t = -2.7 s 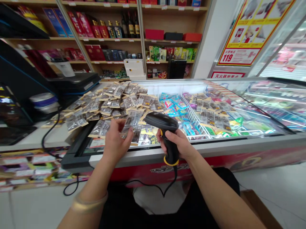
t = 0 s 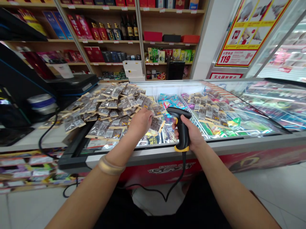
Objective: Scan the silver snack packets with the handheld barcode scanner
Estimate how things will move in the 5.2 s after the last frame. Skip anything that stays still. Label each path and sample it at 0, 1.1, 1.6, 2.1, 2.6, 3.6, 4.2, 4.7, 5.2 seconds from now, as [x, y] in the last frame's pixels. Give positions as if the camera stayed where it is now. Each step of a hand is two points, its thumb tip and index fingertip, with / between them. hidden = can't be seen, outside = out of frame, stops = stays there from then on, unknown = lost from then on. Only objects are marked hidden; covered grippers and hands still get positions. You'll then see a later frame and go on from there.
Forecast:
black and yellow barcode scanner: [182, 127] [183, 127] [181, 131] [181, 130] [210, 120] [224, 110] [182, 128] [179, 132] [180, 132]
silver snack packet: [154, 122] [152, 118] [154, 119] [154, 118] [176, 108] hidden hidden hidden hidden
silver snack packet: hidden [125, 135] [125, 135] [125, 135] [125, 135] [125, 135] [131, 133] [132, 134] [126, 128]
left hand: [149, 117]/[152, 119] [154, 121]/[148, 113] [155, 123]/[151, 116] [155, 123]/[152, 116] [177, 114]/[170, 98] [184, 117]/[181, 105] [137, 134]/[131, 127] [134, 137]/[132, 130] [130, 131]/[134, 129]
right hand: [179, 114]/[175, 123] [182, 115]/[176, 123] [180, 124]/[173, 131] [181, 123]/[174, 131] [213, 110]/[202, 117] [226, 98]/[218, 107] [180, 114]/[175, 123] [175, 120]/[172, 130] [176, 120]/[173, 129]

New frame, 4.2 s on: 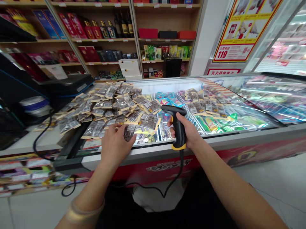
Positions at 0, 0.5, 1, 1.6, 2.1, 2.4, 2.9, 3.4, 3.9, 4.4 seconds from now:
black and yellow barcode scanner: [177, 125] [174, 130] [175, 130] [184, 123] [182, 128] [182, 127] [182, 127] [220, 104] [220, 103] [201, 106]
silver snack packet: [128, 132] [128, 134] [122, 128] [154, 114] [155, 114] [155, 115] [156, 115] [188, 99] [197, 103] hidden
left hand: [134, 134]/[127, 127] [130, 137]/[128, 129] [125, 131]/[129, 128] [158, 119]/[154, 109] [158, 121]/[153, 116] [157, 121]/[154, 119] [158, 120]/[155, 117] [192, 101]/[184, 96] [201, 111]/[194, 100] [159, 104]/[157, 97]
right hand: [175, 112]/[170, 121] [169, 118]/[167, 128] [170, 118]/[168, 127] [185, 112]/[177, 120] [181, 118]/[174, 126] [181, 118]/[174, 126] [182, 117]/[174, 125] [223, 92]/[214, 101] [223, 92]/[217, 100] [203, 95]/[195, 104]

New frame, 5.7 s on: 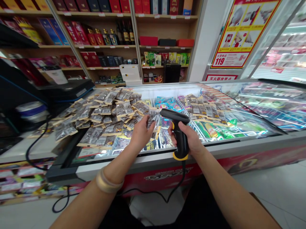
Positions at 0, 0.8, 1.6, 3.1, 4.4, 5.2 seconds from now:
black and yellow barcode scanner: [179, 131] [182, 130] [221, 109] [180, 131] [188, 130] [226, 111]
silver snack packet: [153, 119] [152, 117] [197, 104] hidden hidden hidden
silver snack packet: hidden hidden hidden [144, 120] [152, 119] [201, 100]
left hand: [154, 123]/[151, 124] [156, 118]/[151, 112] [200, 113]/[193, 101] [142, 123]/[137, 121] [152, 119]/[145, 118] [198, 104]/[198, 98]
right hand: [179, 122]/[171, 130] [183, 120]/[174, 128] [222, 98]/[217, 106] [181, 120]/[174, 129] [190, 119]/[180, 128] [230, 100]/[223, 108]

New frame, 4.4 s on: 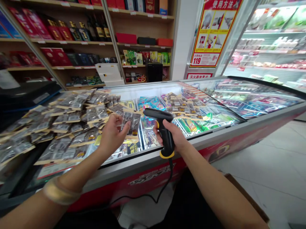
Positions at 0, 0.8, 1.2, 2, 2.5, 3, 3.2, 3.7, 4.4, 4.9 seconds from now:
black and yellow barcode scanner: [164, 130] [201, 107] [189, 107] [164, 123] [164, 122] [165, 122] [163, 122] [162, 125] [164, 121] [198, 102]
silver snack packet: [130, 123] [179, 99] hidden hidden hidden hidden hidden hidden hidden hidden
silver snack packet: hidden hidden hidden [139, 121] [140, 122] [137, 112] [138, 113] [140, 115] [141, 110] [182, 102]
left hand: [130, 123]/[122, 122] [176, 103]/[176, 97] [149, 107]/[150, 102] [136, 127]/[141, 114] [136, 128]/[141, 118] [138, 116]/[135, 114] [138, 115]/[135, 119] [141, 118]/[140, 117] [142, 113]/[139, 106] [183, 106]/[174, 94]
right hand: [164, 119]/[158, 128] [203, 97]/[198, 105] [190, 96]/[184, 105] [161, 112]/[157, 123] [162, 112]/[159, 123] [164, 113]/[159, 122] [163, 114]/[158, 123] [160, 117]/[156, 128] [165, 111]/[159, 120] [201, 92]/[195, 99]

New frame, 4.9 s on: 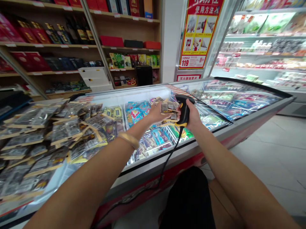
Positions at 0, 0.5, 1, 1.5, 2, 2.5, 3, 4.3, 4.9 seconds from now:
black and yellow barcode scanner: [184, 109] [184, 107] [141, 119] [140, 126] [139, 127] [133, 133] [135, 133] [190, 112] [168, 113]
silver snack packet: [101, 121] [101, 121] [101, 120] [112, 119] [117, 120] [116, 122] [117, 122] [159, 105] hidden
left hand: [169, 113]/[160, 101] [162, 115]/[157, 103] [109, 122]/[100, 117] [112, 127]/[109, 114] [114, 125]/[112, 111] [116, 124]/[116, 119] [116, 124]/[116, 118] [163, 110]/[156, 103] [137, 117]/[135, 108]
right hand: [186, 98]/[181, 106] [186, 97]/[181, 105] [138, 105]/[136, 116] [137, 114]/[135, 124] [137, 116]/[134, 125] [128, 124]/[129, 134] [129, 122]/[130, 133] [191, 102]/[186, 109] [169, 102]/[164, 111]

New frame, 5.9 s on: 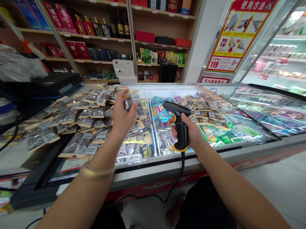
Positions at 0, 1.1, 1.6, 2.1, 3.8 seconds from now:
black and yellow barcode scanner: [180, 124] [194, 122] [231, 110] [231, 111] [172, 116]
silver snack packet: hidden [160, 102] [210, 103] [206, 103] hidden
right hand: [182, 113]/[173, 122] [196, 111]/[185, 121] [236, 99]/[226, 107] [236, 101]/[225, 108] [170, 102]/[165, 112]

